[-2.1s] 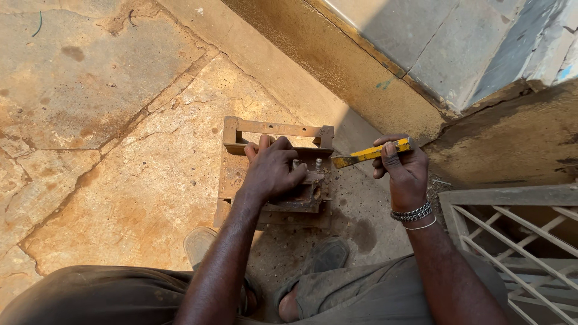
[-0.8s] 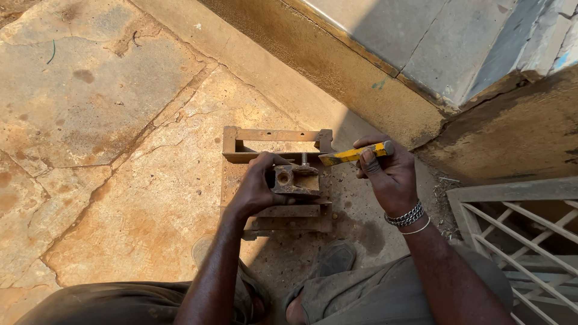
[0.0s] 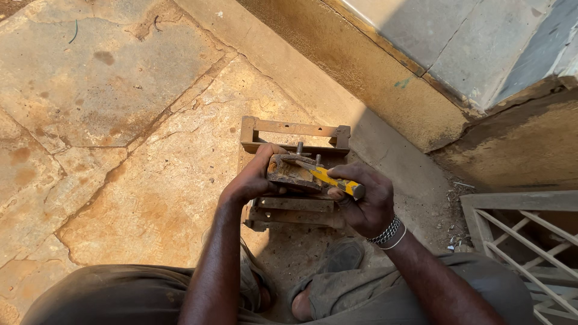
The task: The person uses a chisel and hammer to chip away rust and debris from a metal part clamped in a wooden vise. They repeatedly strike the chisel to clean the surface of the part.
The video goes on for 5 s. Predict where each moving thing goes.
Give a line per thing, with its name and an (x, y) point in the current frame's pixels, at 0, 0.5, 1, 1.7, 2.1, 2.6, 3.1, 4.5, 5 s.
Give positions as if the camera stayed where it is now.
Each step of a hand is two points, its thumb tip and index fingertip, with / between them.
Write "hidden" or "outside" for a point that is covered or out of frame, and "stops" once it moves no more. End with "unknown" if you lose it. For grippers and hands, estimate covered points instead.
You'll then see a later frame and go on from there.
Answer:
yellow chisel: (330, 177) (326, 176) (326, 176) (326, 189) (305, 179) (329, 174) (308, 177) (323, 172) (344, 164)
left hand: (287, 192)/(288, 156) (294, 184)/(283, 151) (294, 184)/(280, 143) (295, 189)/(281, 145) (296, 188)/(283, 144) (294, 188)/(282, 142) (294, 187)/(284, 141) (302, 187)/(281, 144) (302, 186)/(281, 145)
right hand: (326, 192)/(332, 173) (326, 200)/(333, 181) (316, 191)/(324, 174) (308, 198)/(316, 183) (309, 195)/(317, 181) (317, 187)/(327, 173) (310, 189)/(320, 175) (332, 178)/(341, 166) (331, 168)/(339, 160)

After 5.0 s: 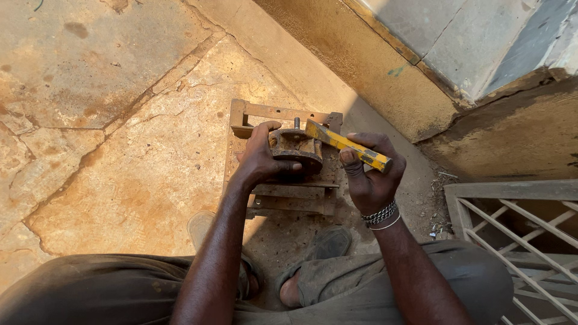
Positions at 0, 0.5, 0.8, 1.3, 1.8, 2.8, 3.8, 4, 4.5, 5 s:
yellow chisel: (348, 146) (317, 155) (331, 155) (328, 161) (329, 165) (331, 166) (338, 166) (333, 158) (331, 142) (382, 122)
rusty metal part with studs: (295, 151) (292, 151) (295, 161) (293, 154) (291, 163) (292, 162) (297, 165) (299, 161) (303, 161) (304, 157)
left hand: (301, 171)/(279, 129) (302, 173)/(271, 129) (295, 185)/(282, 139) (299, 172)/(285, 134) (294, 187)/(281, 149) (293, 183)/(280, 148) (298, 185)/(287, 145) (302, 180)/(288, 143) (307, 178)/(288, 145) (310, 179)/(288, 142)
right hand: (334, 150)/(342, 142) (323, 154)/(328, 145) (325, 154)/(329, 149) (319, 153)/(325, 153) (318, 165)/(324, 165) (323, 166)/(327, 164) (331, 164)/(333, 162) (328, 159)/(333, 156) (329, 144)/(357, 123) (376, 123)/(427, 103)

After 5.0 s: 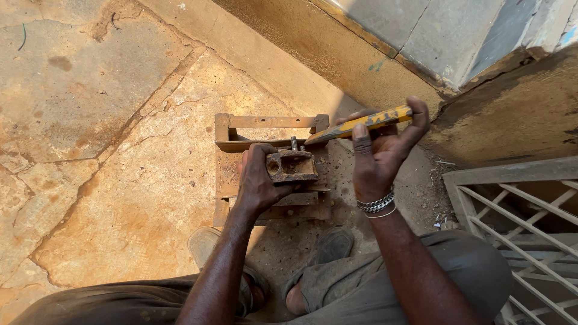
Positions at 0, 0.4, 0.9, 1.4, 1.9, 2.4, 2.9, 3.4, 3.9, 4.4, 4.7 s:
yellow chisel: (359, 126) (322, 151) (326, 150) (368, 140) (319, 158) (366, 135) (311, 169) (331, 155) (309, 170) stops
left hand: (300, 187)/(274, 153) (300, 190)/(276, 155) (297, 191)/(276, 156) (298, 195)/(276, 160) (299, 190)/(279, 152) (301, 196)/(280, 159) (302, 194)/(283, 158) (301, 195)/(279, 160) (298, 196)/(287, 161) stops
right hand: (352, 128)/(401, 103) (328, 147)/(355, 115) (324, 148)/(354, 115) (356, 147)/(402, 133) (323, 155)/(350, 123) (344, 146)/(380, 127) (316, 164)/(337, 142) (321, 162)/(352, 143) (307, 177)/(318, 150) (307, 169)/(325, 152) (312, 171)/(330, 158)

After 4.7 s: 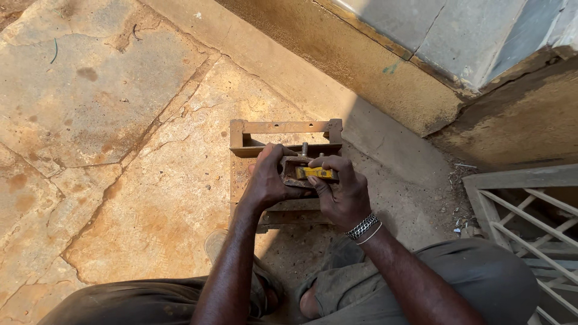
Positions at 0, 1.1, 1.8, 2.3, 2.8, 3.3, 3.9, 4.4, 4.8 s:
yellow chisel: (315, 172) (319, 177) (318, 174) (349, 156) (323, 174) (343, 170) (329, 177) (348, 168) (351, 173)
rusty metal part with studs: (303, 172) (303, 173) (297, 171) (303, 170) (300, 174) (310, 175) (309, 172) (316, 175) (321, 176)
left hand: (310, 189)/(294, 157) (311, 189)/(291, 158) (313, 181)/(285, 158) (312, 186)/(285, 163) (316, 188)/(287, 166) (320, 184)/(292, 165) (321, 186)/(290, 161) (308, 182)/(298, 162) (322, 204)/(318, 158)
right hand: (319, 171)/(337, 158) (324, 178)/(331, 166) (323, 172)/(335, 161) (342, 168)/(362, 161) (329, 168)/(345, 159) (340, 171)/(359, 167) (339, 171)/(354, 166) (340, 168)/(356, 156) (348, 174)/(359, 154)

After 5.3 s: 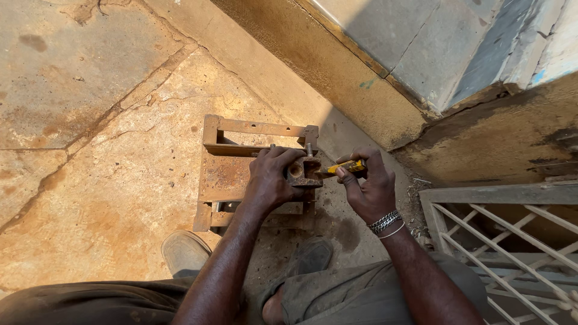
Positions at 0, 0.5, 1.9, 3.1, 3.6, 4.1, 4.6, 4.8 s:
yellow chisel: (340, 168) (374, 160) (338, 171) (359, 160) (326, 177) (340, 172) (321, 173) (340, 170)
rusty metal part with studs: (304, 172) (299, 168) (295, 171) (293, 169) (287, 171) (288, 171) (282, 168) (285, 171)
left hand: (313, 194)/(305, 153) (304, 190)/(296, 153) (300, 192)/(292, 155) (297, 193)/(289, 154) (289, 196)/(287, 152) (287, 198)/(285, 154) (283, 195)/(280, 149) (282, 198)/(279, 154)
right hand: (344, 168)/(359, 157) (363, 168)/(388, 162) (332, 174)/(346, 168) (355, 170)/(367, 169) (338, 184)/(347, 180) (341, 186)/(353, 183) (335, 182)/(343, 177) (337, 181)/(352, 177)

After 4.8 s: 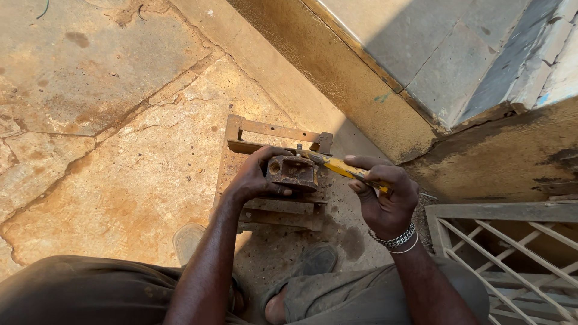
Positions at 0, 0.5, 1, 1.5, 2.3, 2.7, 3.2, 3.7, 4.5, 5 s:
yellow chisel: (345, 170) (326, 174) (346, 171) (323, 172) (351, 164) (355, 166) (322, 174) (336, 170) (326, 175) (315, 176)
right hand: (342, 180)/(356, 176) (335, 183)/(339, 175) (341, 179)/(355, 173) (334, 178)/(340, 171) (348, 172)/(363, 167) (348, 173)/(364, 168) (333, 184)/(341, 179) (335, 184)/(346, 181) (333, 176)/(343, 173) (319, 182)/(328, 173)

